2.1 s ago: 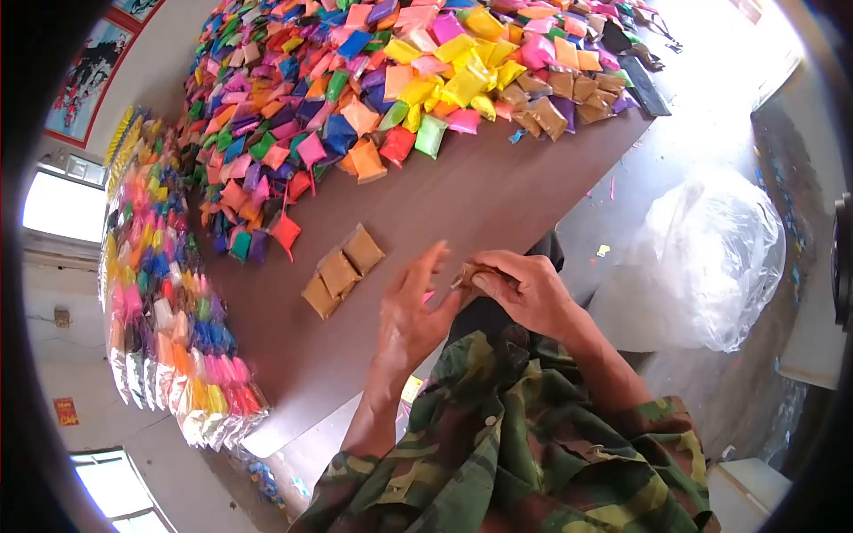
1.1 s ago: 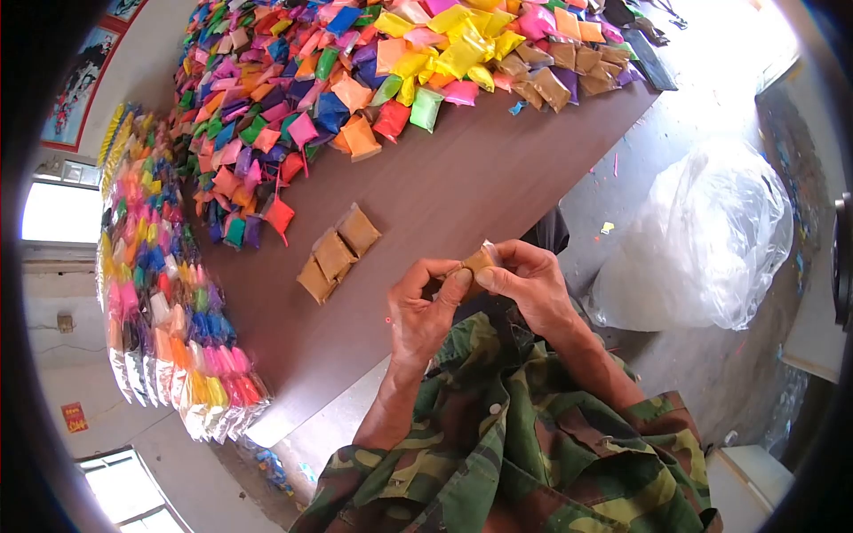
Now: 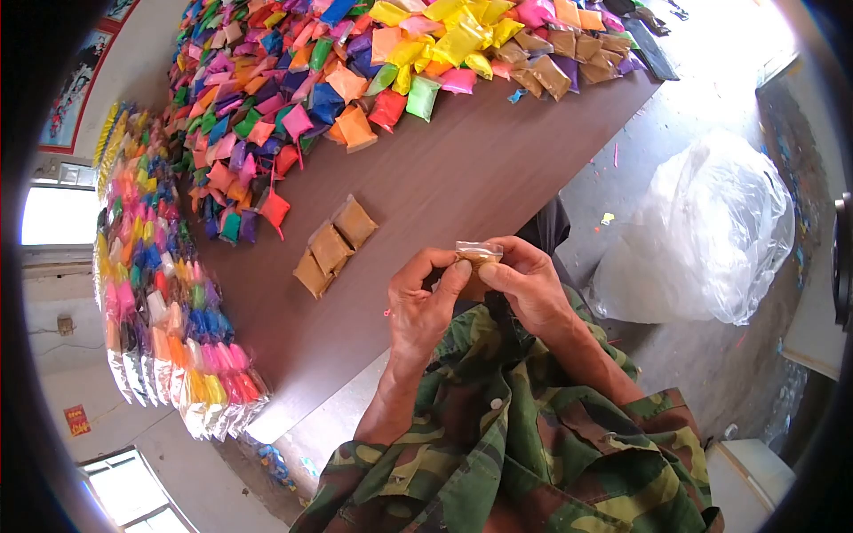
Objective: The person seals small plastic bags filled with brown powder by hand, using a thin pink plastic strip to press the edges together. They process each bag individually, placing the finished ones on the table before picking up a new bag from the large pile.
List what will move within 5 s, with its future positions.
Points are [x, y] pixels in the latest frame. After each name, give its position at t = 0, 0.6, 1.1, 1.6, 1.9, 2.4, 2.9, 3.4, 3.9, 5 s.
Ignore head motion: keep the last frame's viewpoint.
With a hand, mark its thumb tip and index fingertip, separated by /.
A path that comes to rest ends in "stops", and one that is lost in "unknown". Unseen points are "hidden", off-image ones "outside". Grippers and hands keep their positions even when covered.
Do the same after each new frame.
small bag of brown powder: [477, 263] [475, 270] [478, 255] [477, 262] [474, 264] [472, 267] [465, 243] [469, 216] [464, 212] [468, 206]
thin pink plastic strip: [388, 313] [390, 310] [395, 303] [390, 310] [390, 308] [387, 313] [391, 304] [408, 284] [430, 235] [461, 202]
left hand: [462, 264]/[462, 262] [461, 259]/[461, 255] [474, 275]/[468, 271] [468, 267]/[466, 263] [467, 262]/[463, 258] [463, 268]/[461, 261] [469, 264]/[465, 255] [405, 293]/[397, 284] [422, 251]/[419, 249] [453, 209]/[445, 215]
right hand: [487, 264]/[479, 249] [482, 263]/[473, 252] [487, 263]/[475, 249] [483, 270]/[470, 255] [486, 262]/[473, 254] [483, 257]/[471, 250] [478, 241]/[470, 234] [477, 207]/[482, 182] [475, 239]/[467, 221] [477, 231]/[468, 212]

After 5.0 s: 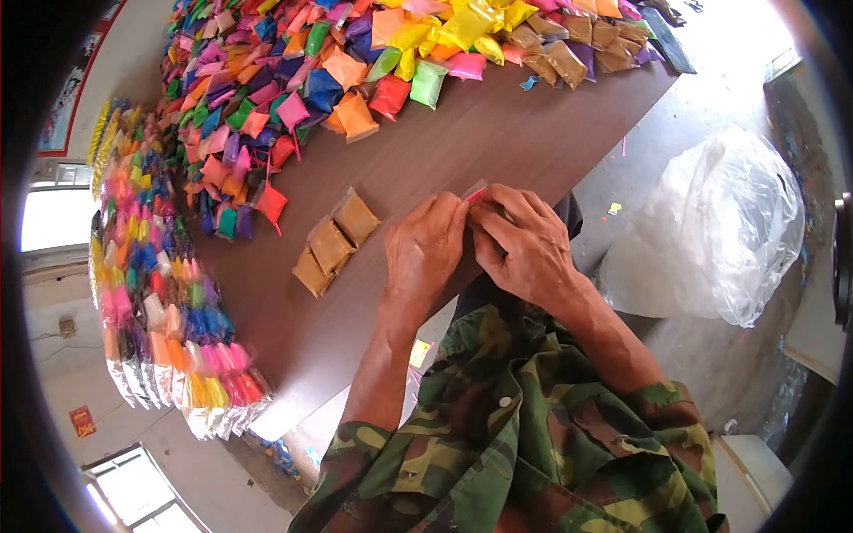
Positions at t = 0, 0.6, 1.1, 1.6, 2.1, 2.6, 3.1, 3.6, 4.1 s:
thin pink plastic strip: [471, 199] [470, 171] [443, 202] [447, 214] [456, 217] [468, 214] [480, 186] [456, 174] [474, 220]
left hand: [462, 206]/[454, 213] [462, 175]/[450, 183] [436, 209]/[427, 219] [441, 223]/[432, 235] [450, 229]/[442, 239] [462, 223]/[452, 231] [468, 189]/[459, 193] [449, 179]/[438, 186] [461, 224]/[450, 234]
right hand: [489, 231]/[479, 211] [488, 232]/[480, 213] [484, 233]/[479, 212] [495, 239]/[490, 216] [499, 259]/[486, 228] [495, 247]/[485, 221] [491, 246]/[483, 220] [490, 242]/[484, 218] [491, 254]/[488, 228]

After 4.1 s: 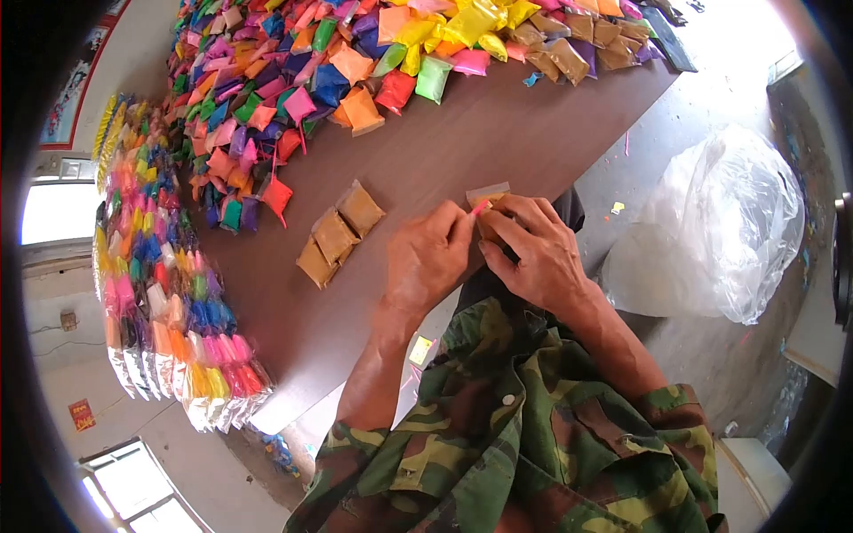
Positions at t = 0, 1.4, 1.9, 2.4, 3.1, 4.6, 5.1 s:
small bag of brown powder: [490, 208] [495, 213] [483, 225] [453, 226] [444, 251] [417, 293] [411, 280]
thin pink plastic strip: [477, 211] [472, 231] [435, 248] [510, 201] stops
left hand: [464, 214]/[453, 225] [461, 239]/[451, 253] [436, 261]/[424, 257] [454, 239]/[460, 246] [443, 260]/[441, 251] [413, 282]/[411, 273] [407, 281]/[401, 269]
right hand: [493, 244]/[491, 218] [495, 248]/[499, 229] [497, 251]/[497, 233] [478, 263]/[474, 243] [461, 268]/[457, 257] [426, 291]/[426, 287] [422, 280]/[420, 273]

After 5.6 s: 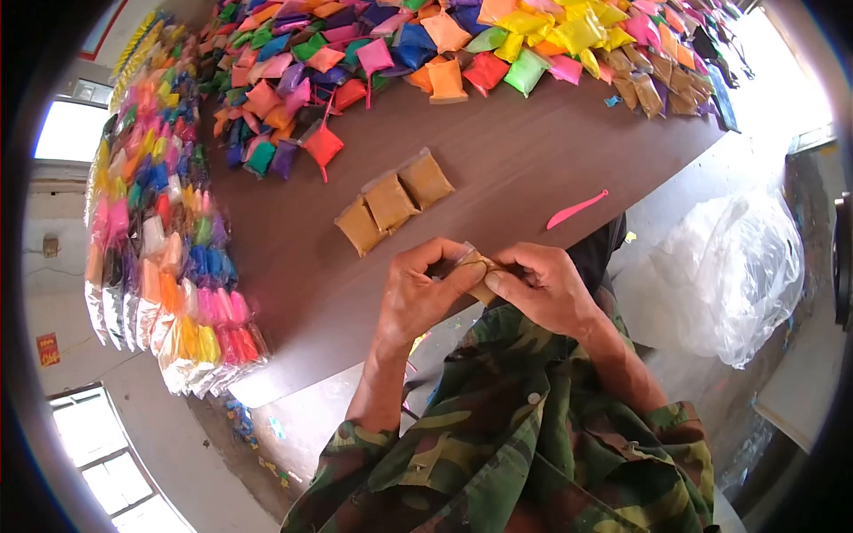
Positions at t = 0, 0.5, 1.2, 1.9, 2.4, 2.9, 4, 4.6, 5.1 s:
small bag of brown powder: [480, 276] [485, 290] [490, 261] [506, 251] [502, 250] [505, 250] [501, 263] [506, 259] [509, 253]
left hand: [479, 270]/[475, 258] [484, 266]/[479, 262] [482, 274]/[479, 265] [500, 277]/[497, 266] [493, 274]/[490, 265] [494, 271]/[493, 259] [492, 256]/[490, 255] [496, 267]/[493, 261] [503, 269]/[498, 267]
right hand: [492, 280]/[490, 270] [492, 289]/[499, 290] [505, 270]/[493, 255] [517, 257]/[506, 247] [511, 267]/[502, 246] [511, 262]/[503, 252] [508, 262]/[499, 254] [512, 257]/[503, 247] [517, 251]/[505, 243]

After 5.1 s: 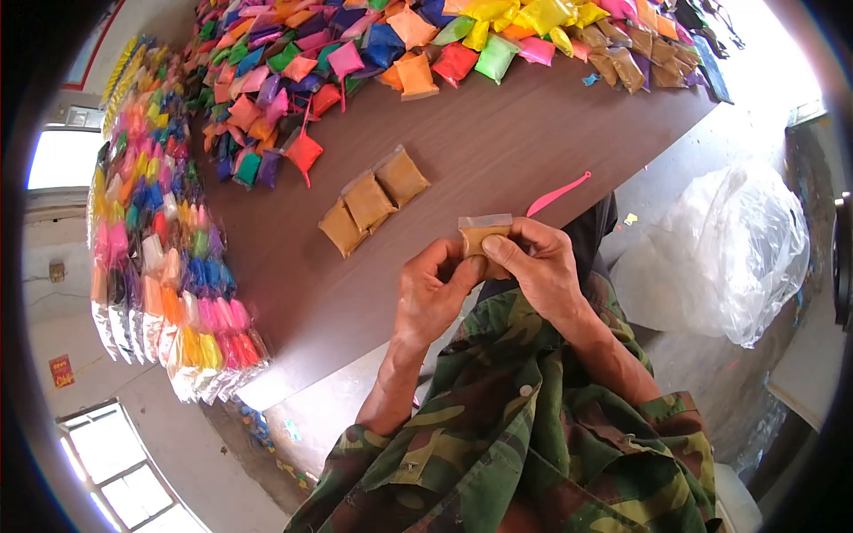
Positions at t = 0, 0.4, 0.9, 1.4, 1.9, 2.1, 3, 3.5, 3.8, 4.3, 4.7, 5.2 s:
small bag of brown powder: [485, 243] [488, 239] [485, 239] [482, 239] [479, 245] [478, 246] [473, 242] [479, 242] [481, 249] [477, 259] [473, 262] [481, 251]
left hand: [481, 259]/[477, 257] [485, 262]/[479, 256] [484, 261]/[474, 253] [486, 256]/[477, 248] [481, 248]/[477, 245] [481, 245]/[477, 242] [486, 255]/[482, 239] [479, 261]/[474, 254] [470, 246]/[464, 240] [457, 240]/[457, 239] [446, 247]/[450, 247] [425, 243]/[437, 245]

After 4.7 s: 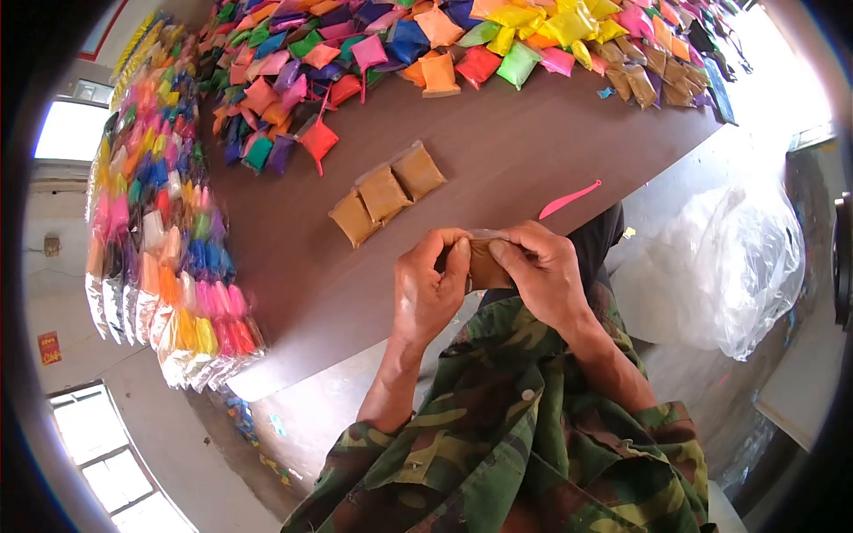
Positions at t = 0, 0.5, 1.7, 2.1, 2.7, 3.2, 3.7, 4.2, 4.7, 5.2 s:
small bag of brown powder: [486, 260] [495, 249] [426, 165] [415, 169] stops
small bag of brown powder: [640, 85] [640, 85] [640, 85] [640, 85] [640, 85] [639, 82] [643, 143] [588, 249] [578, 276] [592, 258]
left hand: [462, 242]/[465, 243] [442, 237]/[452, 241] [428, 252]/[424, 262] [429, 250]/[424, 261] [419, 254]/[421, 268] [433, 249]/[426, 260] [470, 245]/[458, 242] [619, 245]/[608, 243] [609, 254]/[594, 264] [615, 251]/[603, 258]
right hand: [496, 248]/[494, 241] [504, 236]/[501, 232] [431, 142]/[436, 140] [418, 144]/[426, 141] [458, 127]/[460, 126] [655, 99]/[666, 84] [668, 154]/[654, 150] [616, 272]/[598, 260] [610, 292]/[596, 279] [637, 281]/[610, 279]

